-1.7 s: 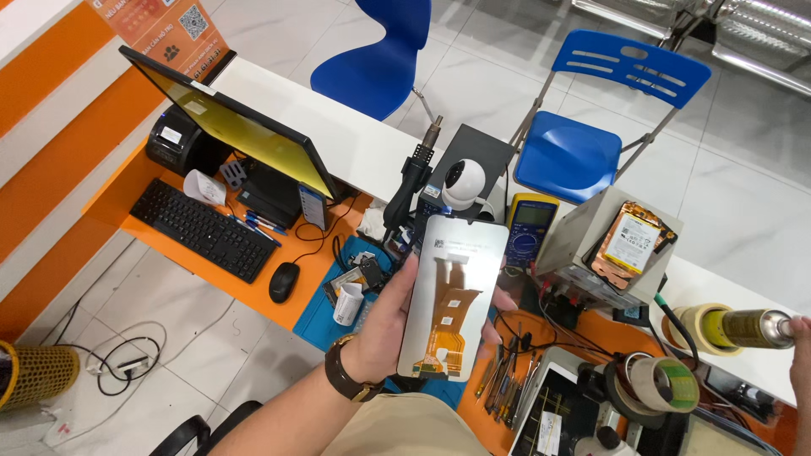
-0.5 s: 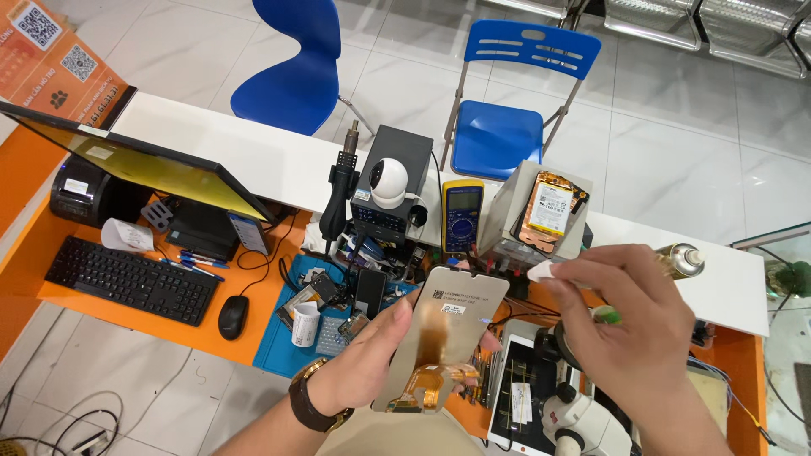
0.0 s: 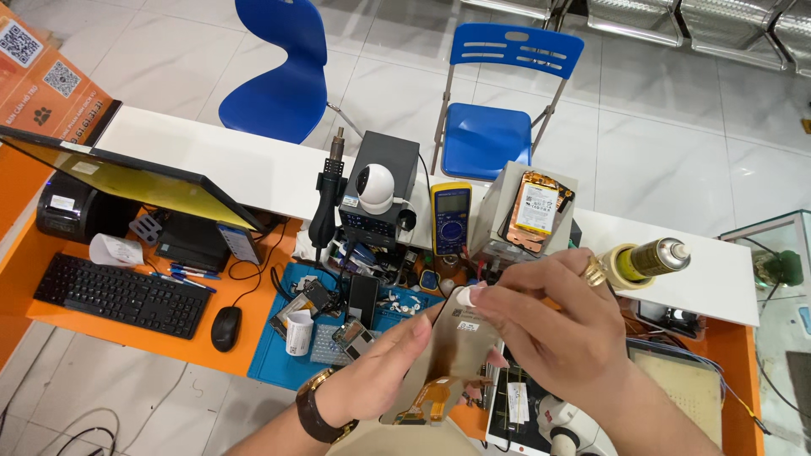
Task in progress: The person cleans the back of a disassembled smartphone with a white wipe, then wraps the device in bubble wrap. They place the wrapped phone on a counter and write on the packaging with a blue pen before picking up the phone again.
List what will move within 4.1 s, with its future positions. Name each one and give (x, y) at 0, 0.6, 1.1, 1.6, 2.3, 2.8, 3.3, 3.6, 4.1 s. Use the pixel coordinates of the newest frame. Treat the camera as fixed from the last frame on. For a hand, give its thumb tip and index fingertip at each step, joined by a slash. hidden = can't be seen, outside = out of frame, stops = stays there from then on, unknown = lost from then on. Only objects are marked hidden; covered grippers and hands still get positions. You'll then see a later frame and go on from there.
smartphone display panel with orange flex cable: (446, 358) (447, 355) (439, 352) (433, 334) (440, 352) (432, 351) (439, 340) (431, 316) (427, 303)
white wipe: (471, 295) (495, 295) (479, 290) (509, 325) (488, 310) (517, 293) (485, 303) (454, 328) (455, 358)
left hand: (427, 324)/(474, 311) (428, 321)/(480, 312) (415, 313)/(461, 303) (395, 300)/(466, 288) (405, 324)/(460, 294) (393, 315)/(456, 290) (397, 308)/(439, 278) (386, 282)/(462, 254) (373, 265)/(442, 225)
right hand: (499, 299)/(479, 301) (514, 305)/(517, 300) (490, 297)/(492, 296) (519, 336)/(525, 333) (486, 314)/(500, 326) (519, 292)/(527, 314) (493, 321)/(500, 320) (472, 339)/(460, 339) (460, 374)/(459, 366)

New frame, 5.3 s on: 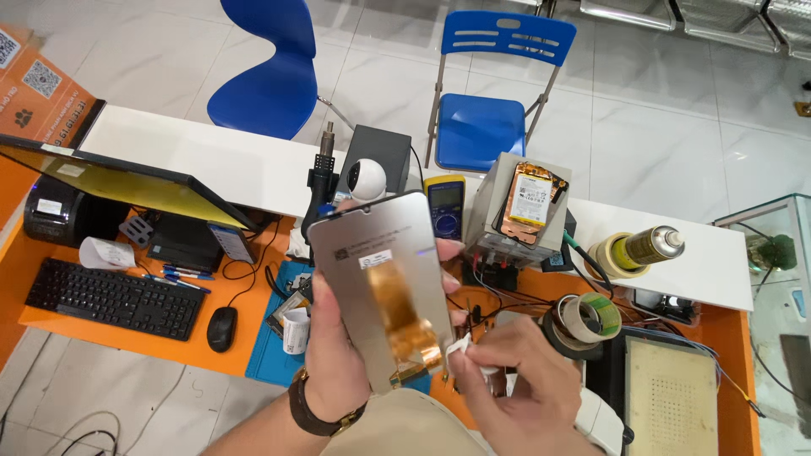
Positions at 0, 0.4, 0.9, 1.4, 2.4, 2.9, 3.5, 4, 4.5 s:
smartphone display panel with orange flex cable: (384, 291) (392, 290) (390, 296) (386, 284) (463, 321) (471, 337) (467, 351) stops
white wipe: (459, 350) (464, 336) (468, 346) (468, 340) (423, 352) (431, 366) (454, 316) (618, 276) (469, 394)
left hand: (323, 286)/(437, 246) (328, 285)/(435, 241) (331, 302)/(417, 241) (321, 278)/(416, 228) (357, 290)/(470, 254) (368, 302)/(487, 278) (386, 312)/(495, 297) (414, 318)/(497, 286) (461, 351)/(479, 286)
right hand: (461, 354)/(470, 359) (464, 342)/(470, 356) (467, 343)/(475, 357) (457, 346)/(470, 353) (443, 355)/(435, 366) (450, 369)/(443, 380) (469, 332)/(460, 326) (626, 289)/(640, 288) (498, 389)/(486, 394)

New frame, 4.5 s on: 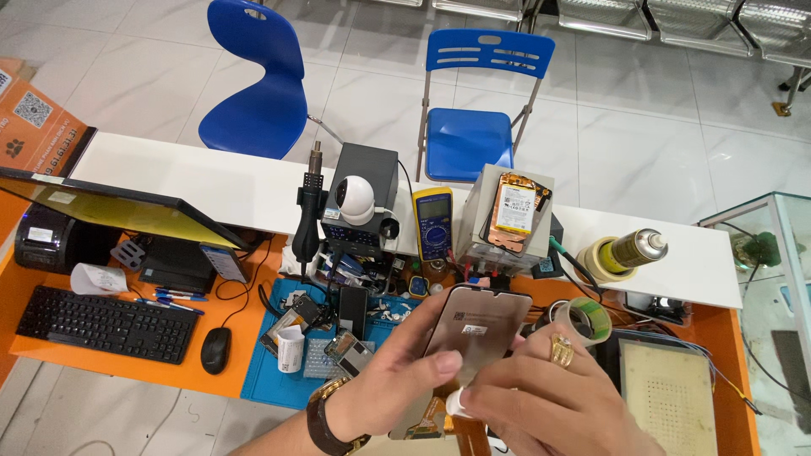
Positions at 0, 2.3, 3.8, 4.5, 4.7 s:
smartphone display panel with orange flex cable: (456, 360) (460, 351) (434, 330) (442, 347) (441, 347)
white wipe: (459, 404) (458, 370) (469, 341) (452, 310) (462, 316)
left hand: (449, 362)/(466, 297) (468, 409)/(490, 288) (453, 332)/(442, 237) (409, 310)/(468, 260) (397, 303)/(461, 260)
right hand: (486, 398)/(475, 403) (468, 381)/(467, 382) (469, 358)/(475, 356) (465, 321)/(462, 322) (475, 326)/(475, 324)

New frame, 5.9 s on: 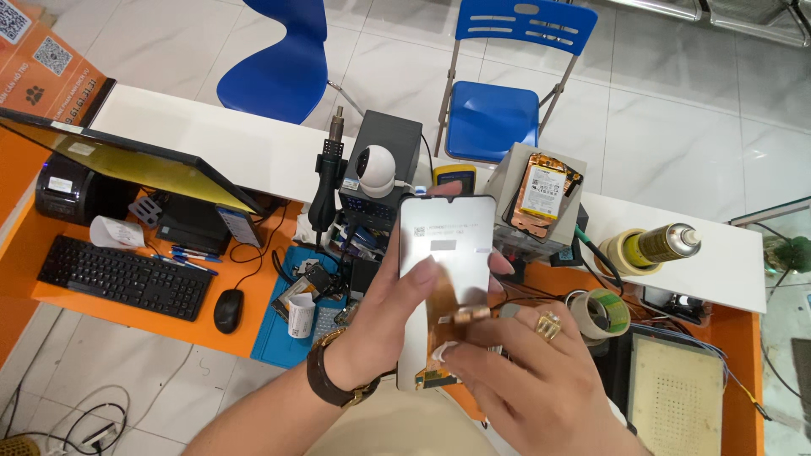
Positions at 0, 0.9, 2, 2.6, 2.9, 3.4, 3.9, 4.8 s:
smartphone display panel with orange flex cable: (444, 291) (277, 298) (184, 306) (179, 335) (211, 332) (294, 373) (392, 411) (383, 410)
white wipe: (446, 353) (353, 387) (139, 412) (101, 321) (269, 307) (421, 364) (466, 363) (571, 361)
left hand: (426, 267)/(459, 202) (223, 235)/(311, 208) (107, 320)/(254, 312) (99, 340)/(230, 327) (144, 333)/(263, 345) (305, 368)/(351, 407) (418, 404)/(450, 433) (405, 376)/(454, 431)
right hand: (461, 359)/(455, 363) (360, 347)/(333, 345) (134, 410)/(143, 390) (117, 329)/(97, 324) (259, 311)/(265, 330) (350, 364)/(355, 335) (475, 384)/(472, 361) (478, 390)/(468, 356)

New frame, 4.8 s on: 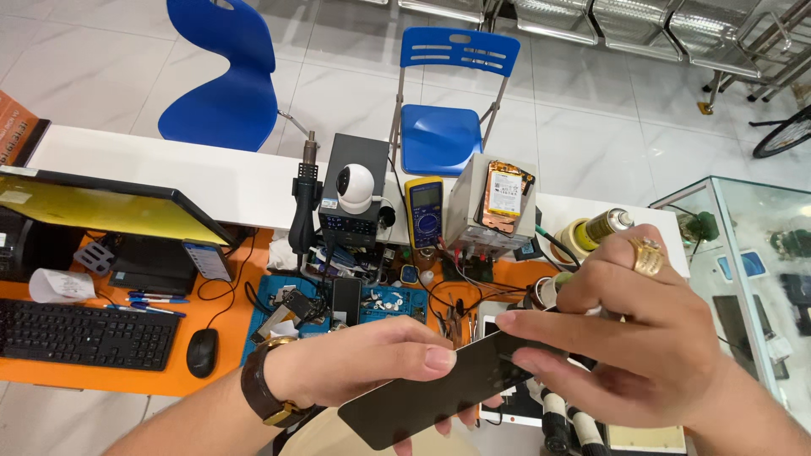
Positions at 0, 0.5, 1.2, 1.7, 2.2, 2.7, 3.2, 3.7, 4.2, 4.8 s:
smartphone display panel with orange flex cable: (437, 390) (446, 399) (464, 388) (466, 309) (527, 277) (561, 239) (569, 254) (565, 266) (568, 252) (553, 288)
white wipe: (592, 312) (596, 335) (581, 327) (720, 248) (692, 226) (659, 314) (642, 339) (657, 315) (658, 310) (708, 266)
left hand: (453, 357)/(492, 403) (459, 378)/(476, 423) (470, 376)/(483, 415) (442, 311)/(492, 313) (538, 305)/(526, 262) (584, 288)/(538, 209) (596, 297)/(544, 218) (586, 299)/(539, 230) (591, 298)/(547, 219) (532, 321)/(580, 276)
right hand: (521, 352)/(508, 326) (518, 350)/(508, 349) (522, 347)/(523, 361) (721, 244)/(725, 227) (693, 231)/(699, 216) (595, 282)/(617, 275) (594, 292)/(622, 286) (602, 291)/(616, 290) (619, 291)/(621, 283) (725, 259)/(709, 255)

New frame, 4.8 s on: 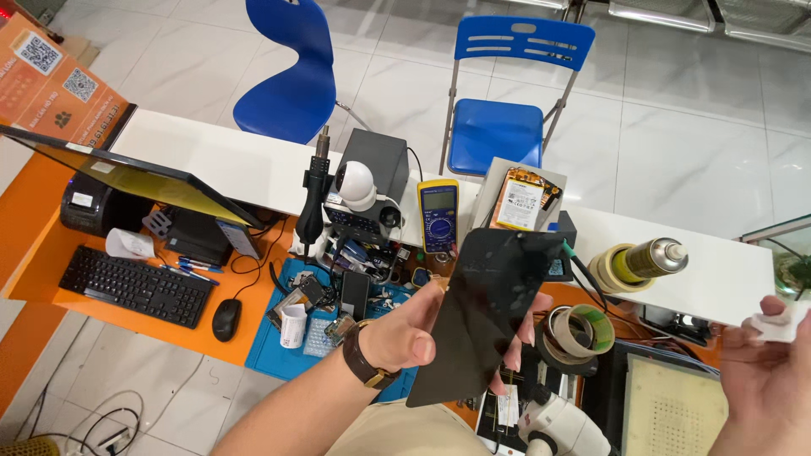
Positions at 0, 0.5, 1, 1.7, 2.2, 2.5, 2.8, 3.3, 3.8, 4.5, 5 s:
smartphone display panel with orange flex cable: (484, 317) (457, 293) (471, 299) (397, 298) (276, 342) (191, 335) (154, 343) (133, 336) (113, 337) (116, 310) (69, 299)
white wipe: (778, 322) (735, 278) (683, 250) (675, 240) (231, 389) (163, 343) (130, 313) (171, 357) (57, 343) (93, 294) (85, 366)
left hand: (430, 351)/(537, 307) (423, 312)/(503, 280) (434, 320)/(505, 291) (356, 295)/(426, 277) (217, 339)/(300, 299) (101, 346)/(228, 296) (87, 361)/(198, 307) (52, 329)/(187, 285) (21, 339)/(168, 299) (43, 305)/(169, 272) outside/(121, 247)
right hand: (804, 317)/(784, 307) (741, 268)/(742, 270) (681, 258)/(680, 249) (674, 248)/(670, 250) (257, 381)/(237, 381) (188, 335)/(175, 339) (144, 303)/(147, 314) (148, 363)/(206, 362) (84, 336)/(63, 337) (107, 302)/(79, 303) (77, 371)/(82, 382)

